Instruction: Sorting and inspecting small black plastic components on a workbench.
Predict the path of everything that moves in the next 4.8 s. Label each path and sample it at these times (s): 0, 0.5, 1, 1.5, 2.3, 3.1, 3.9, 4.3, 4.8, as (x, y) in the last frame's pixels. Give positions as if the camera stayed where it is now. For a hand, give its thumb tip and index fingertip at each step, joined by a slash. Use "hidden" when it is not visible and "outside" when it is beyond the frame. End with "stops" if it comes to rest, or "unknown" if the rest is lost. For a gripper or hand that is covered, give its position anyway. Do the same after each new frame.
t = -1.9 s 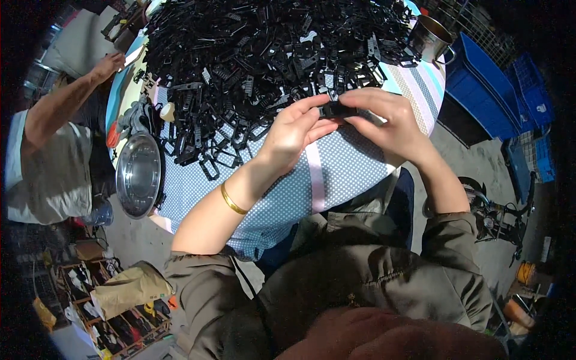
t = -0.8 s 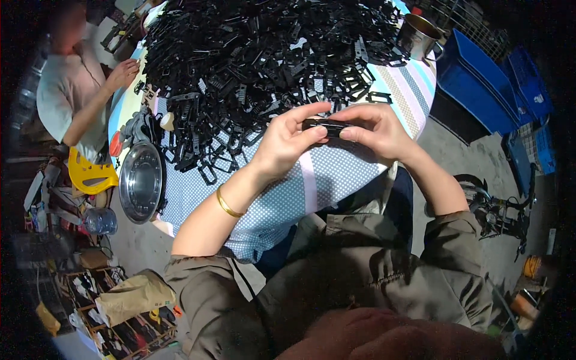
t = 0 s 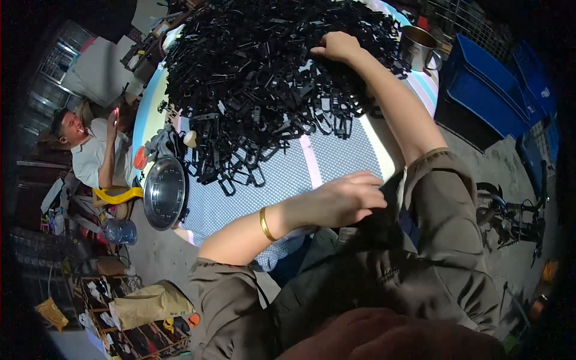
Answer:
black plastic buckle: hidden hidden hidden hidden hidden (345, 144) (347, 142) (332, 135) (336, 138)
left hand: (363, 210)/(381, 203) (328, 143)/(319, 127) (318, 77)/(320, 61) (296, 105)/(307, 93) (317, 64)/(307, 62) (337, 144)/(343, 140) (335, 138)/(344, 138) (320, 128)/(336, 128) (322, 129)/(339, 131)
right hand: (311, 53)/(322, 47) (331, 86)/(323, 66) (350, 78)/(348, 65) (366, 66)/(364, 54) (354, 98)/(338, 87) (355, 101)/(346, 99) (361, 77)/(352, 71) (359, 137)/(349, 128) (363, 144)/(352, 133)

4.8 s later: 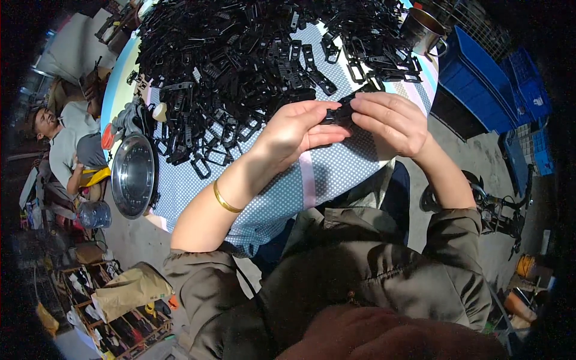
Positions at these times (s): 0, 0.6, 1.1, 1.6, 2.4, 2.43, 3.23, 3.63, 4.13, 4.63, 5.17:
black plastic buckle: (337, 116) (335, 113) (343, 111) (340, 108) (321, 95) (324, 98) (339, 123) (336, 122) (349, 141) hidden hidden
left hand: (320, 104)/(338, 109) (322, 108)/(336, 104) (329, 106)/(341, 101) (334, 110)/(339, 95) (311, 95)/(313, 87) (315, 99)/(318, 89) (336, 128)/(338, 109) (340, 130)/(335, 107) (351, 145)/(355, 120) (348, 138)/(345, 113) (331, 114)/(333, 101)
right hand: (368, 127)/(359, 114) (361, 134)/(349, 118) (361, 117)/(361, 104) (353, 121)/(351, 106) (376, 112)/(372, 102) (379, 110)/(373, 102) (352, 123)/(358, 119) (357, 128)/(359, 113) (366, 149)/(363, 139) (367, 91)/(360, 65) (374, 42)/(369, 31)

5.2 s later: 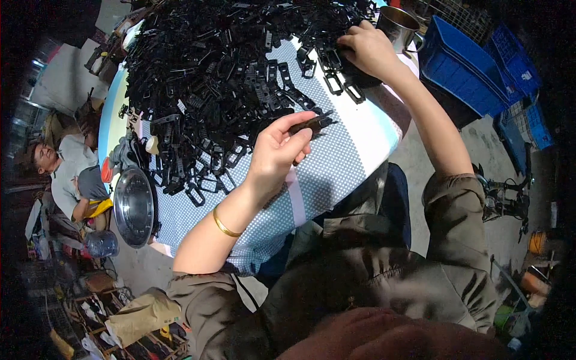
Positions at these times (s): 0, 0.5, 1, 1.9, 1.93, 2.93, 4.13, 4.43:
black plastic buckle: (311, 125) (316, 121) (319, 128) (316, 131) (317, 131) (323, 135) (320, 136) (357, 176)
left hand: (309, 131)/(312, 118) (300, 125)/(308, 117) (303, 128)/(315, 120) (305, 129)/(315, 119) (305, 129)/(315, 119) (309, 134)/(317, 128) (315, 139)/(316, 118) (347, 183)/(361, 167)
right hand: (348, 50)/(342, 39) (346, 79)/(337, 66) (348, 132)/(337, 123) (346, 143)/(328, 134) (347, 143)/(329, 133) (338, 123)/(331, 104) (337, 136)/(327, 126) (341, 28)/(342, 20)

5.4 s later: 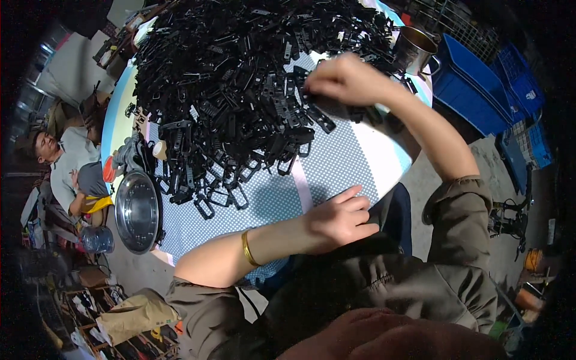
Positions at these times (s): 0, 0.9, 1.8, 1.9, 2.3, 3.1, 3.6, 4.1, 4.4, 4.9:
black plastic buckle: hidden hidden (322, 116) (328, 118) (336, 136) (331, 147) (341, 156) stops
black plastic buckle frame: hidden hidden hidden hidden hidden (399, 120) (399, 120) (398, 116) (357, 159) hidden
left hand: (354, 238)/(375, 228) (349, 176)/(358, 163) (314, 130)/(317, 115) (312, 128)/(313, 115) (316, 135)/(322, 127) (320, 140)/(332, 137) (332, 151)/(337, 140) (330, 149)/(337, 144) (326, 149)/(335, 143) (331, 153)/(334, 144)
right hand: (318, 88)/(312, 84) (338, 39)/(326, 39) (349, 96)/(326, 101) (356, 103)/(332, 101) (365, 135)/(355, 115) (351, 156)/(343, 147) (356, 166)/(353, 149) (409, 126)/(408, 120) (366, 168)/(357, 149) (364, 170)/(354, 151)

